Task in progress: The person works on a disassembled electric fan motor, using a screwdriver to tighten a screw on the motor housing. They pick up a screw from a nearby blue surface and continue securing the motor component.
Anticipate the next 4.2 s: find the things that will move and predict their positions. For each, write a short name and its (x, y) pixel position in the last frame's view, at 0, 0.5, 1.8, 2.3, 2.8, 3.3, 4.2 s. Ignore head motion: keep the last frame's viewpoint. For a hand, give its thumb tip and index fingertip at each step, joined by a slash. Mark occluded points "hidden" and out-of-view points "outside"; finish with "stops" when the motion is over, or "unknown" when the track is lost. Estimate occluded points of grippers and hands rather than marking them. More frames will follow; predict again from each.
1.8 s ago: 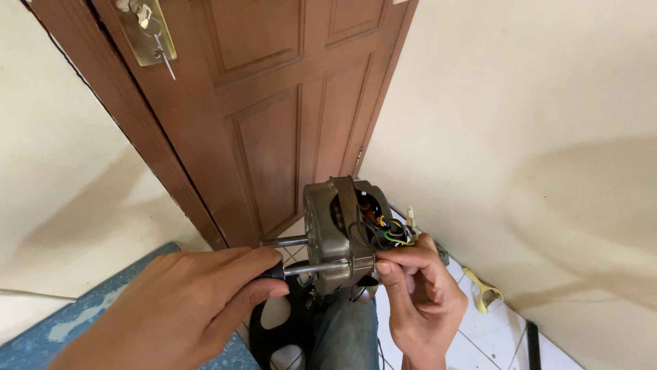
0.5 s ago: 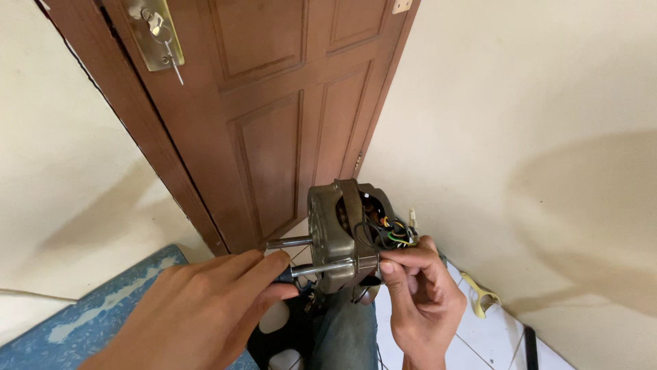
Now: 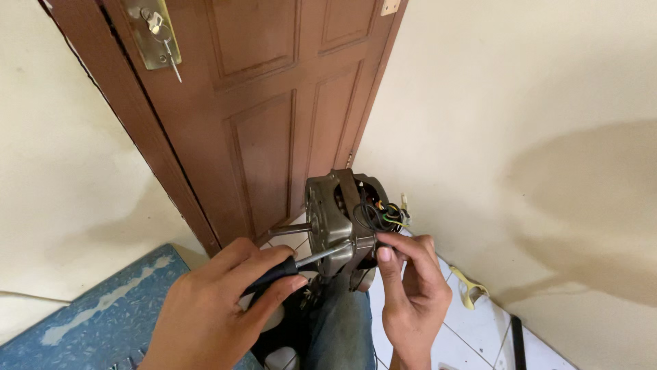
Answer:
black-handled screwdriver: (284, 268) (280, 270) (272, 266) (272, 266) (272, 267) (273, 268) (257, 266)
left hand: (296, 281)/(281, 254) (287, 277)/(265, 250) (247, 265)/(258, 259) (248, 267)/(259, 260) (248, 270)/(258, 262) (251, 275)/(260, 263) (228, 275)/(239, 260)

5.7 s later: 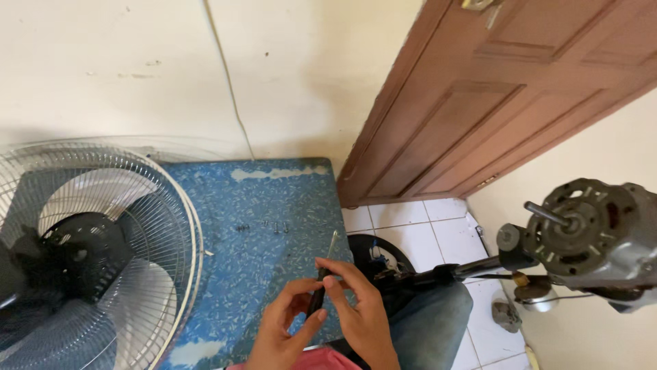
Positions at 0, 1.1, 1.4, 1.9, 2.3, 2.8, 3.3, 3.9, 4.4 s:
black-handled screwdriver: (322, 280) (306, 225) (303, 223) (303, 224) (312, 222) (350, 238) (400, 277) (443, 295) (449, 295)
long metal screw: (286, 226) (286, 226) (286, 226) (291, 221) (297, 219) (329, 231) (374, 266) (416, 287) (427, 289)
left hand: (323, 314)/(319, 284) (283, 232)/(278, 220) (282, 230)/(274, 218) (281, 228)/(275, 218) (278, 226)/(271, 219) (321, 239)/(325, 237) (368, 272)/(369, 272) (406, 291)/(409, 283) (418, 294)/(421, 279)
right hand: (327, 279)/(319, 262) (297, 223)/(295, 214) (292, 229)/(292, 211) (295, 229)/(293, 214) (296, 227)/(300, 213) (329, 241)/(336, 222) (376, 280)/(384, 262) (419, 295)/(426, 282) (432, 295)/(433, 286)

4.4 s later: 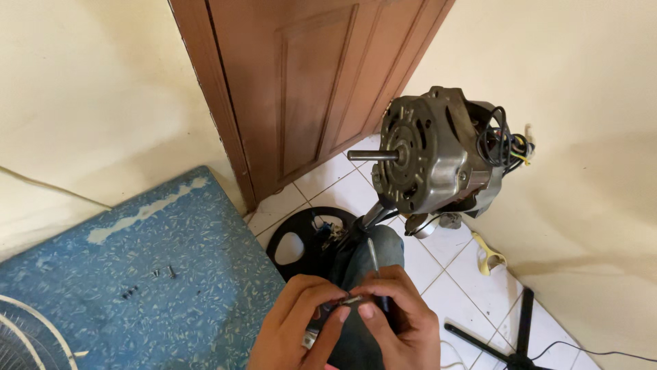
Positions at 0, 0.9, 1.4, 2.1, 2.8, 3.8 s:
left hand: (344, 313)/(340, 294) (341, 302)/(342, 288) (341, 306)/(338, 283) (341, 306)/(333, 285) (335, 294)/(330, 297) (330, 301)/(328, 306)

